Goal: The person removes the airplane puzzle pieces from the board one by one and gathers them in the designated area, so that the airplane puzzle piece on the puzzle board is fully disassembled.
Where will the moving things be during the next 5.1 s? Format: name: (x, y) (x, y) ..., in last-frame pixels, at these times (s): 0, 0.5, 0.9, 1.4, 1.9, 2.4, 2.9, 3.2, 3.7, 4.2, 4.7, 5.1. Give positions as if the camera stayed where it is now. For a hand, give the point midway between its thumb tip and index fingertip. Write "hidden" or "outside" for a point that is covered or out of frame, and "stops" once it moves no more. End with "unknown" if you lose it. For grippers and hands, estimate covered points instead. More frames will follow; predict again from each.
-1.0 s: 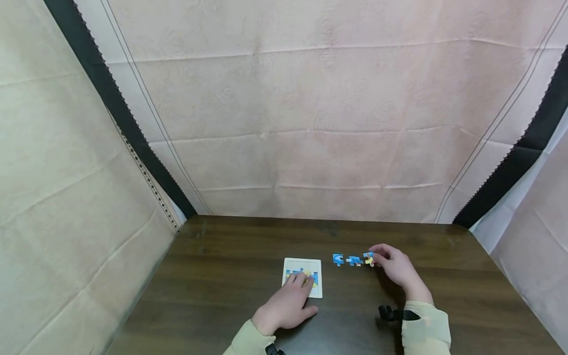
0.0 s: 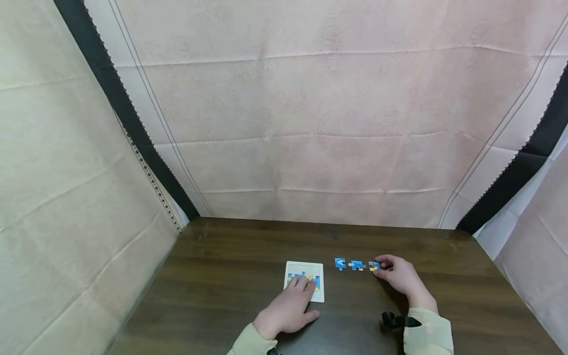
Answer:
left hand: (316, 298) (316, 298) (316, 298) (316, 298) (314, 300) (310, 300) (304, 302) (298, 304) (299, 306) stops
right hand: (373, 267) (374, 268) (374, 267) (372, 260) (331, 266) (310, 279) (311, 280) (311, 280) (311, 280) (296, 275) stops

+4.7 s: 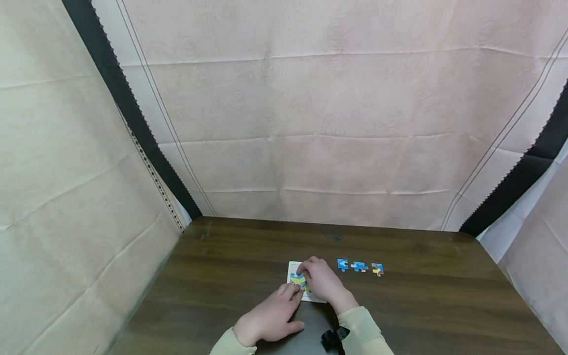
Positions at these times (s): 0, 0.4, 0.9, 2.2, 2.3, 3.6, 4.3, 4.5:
yellow and blue edge puzzle piece: (296, 279) (297, 278) (296, 278) (297, 278) (297, 278) (321, 271) (347, 279) (346, 282)
right hand: (299, 276) (298, 274) (295, 276) (296, 277) (296, 277) (318, 269) (346, 276) (345, 278)

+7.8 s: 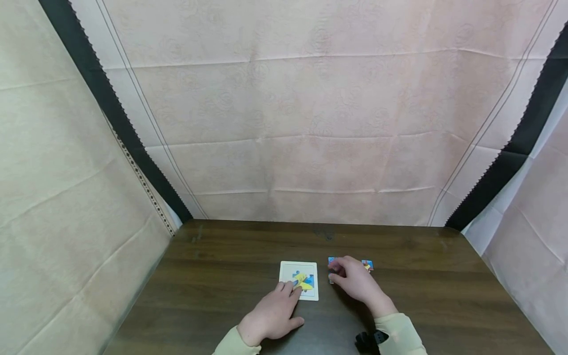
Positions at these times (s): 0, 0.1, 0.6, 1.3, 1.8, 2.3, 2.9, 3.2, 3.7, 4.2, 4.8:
mostly yellow puzzle piece: (300, 278) (300, 278) (300, 278) (300, 278) (299, 278) (300, 277) (299, 277) (299, 276) (299, 273) (304, 269) (321, 266)
right hand: (326, 273) (321, 271) (298, 275) (299, 275) (298, 277) (300, 272) (297, 272) (297, 273) (297, 270) (302, 265) (320, 263)

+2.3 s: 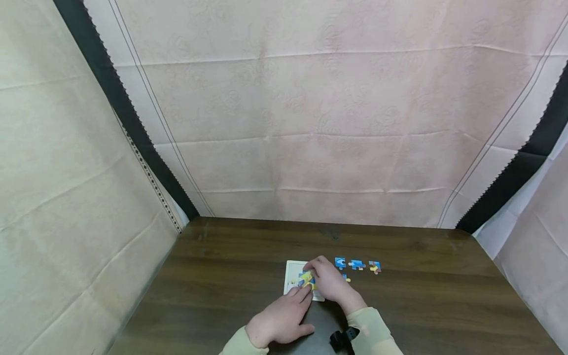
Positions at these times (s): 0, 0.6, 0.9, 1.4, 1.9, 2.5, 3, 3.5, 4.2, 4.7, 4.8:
mostly yellow puzzle piece: (306, 277) (305, 277) (305, 276) (305, 273) (310, 269) (328, 266) (345, 272) (356, 280) stops
right hand: (306, 272) (304, 271) (303, 273) (303, 270) (308, 264) (327, 263) (347, 265) (357, 272) (358, 274) (356, 282) (356, 282)

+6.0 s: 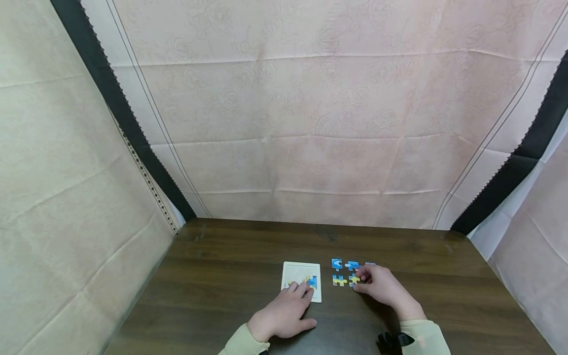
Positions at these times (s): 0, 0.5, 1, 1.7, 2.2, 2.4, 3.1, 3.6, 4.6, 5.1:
blue puzzle piece with yellow tab: (312, 281) (312, 281) (312, 281) (312, 281) (312, 281) (312, 281) (311, 279) (312, 279) (332, 273) (364, 277)
right hand: (353, 284) (353, 283) (350, 278) (311, 278) (310, 279) (310, 279) (309, 278) (310, 276) (332, 269) (363, 273)

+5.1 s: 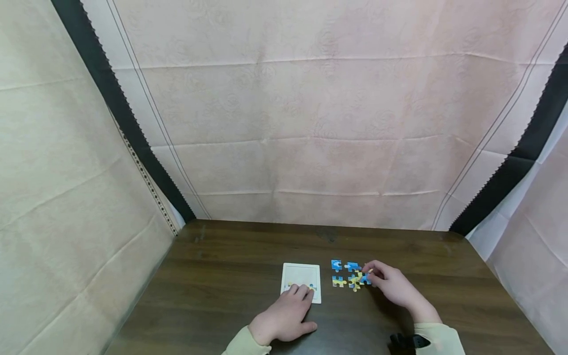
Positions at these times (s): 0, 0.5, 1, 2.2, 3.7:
blue puzzle piece with yellow tab: (363, 278) (374, 283) stops
right hand: (362, 274) (373, 278) (373, 281) (373, 285) (309, 286)

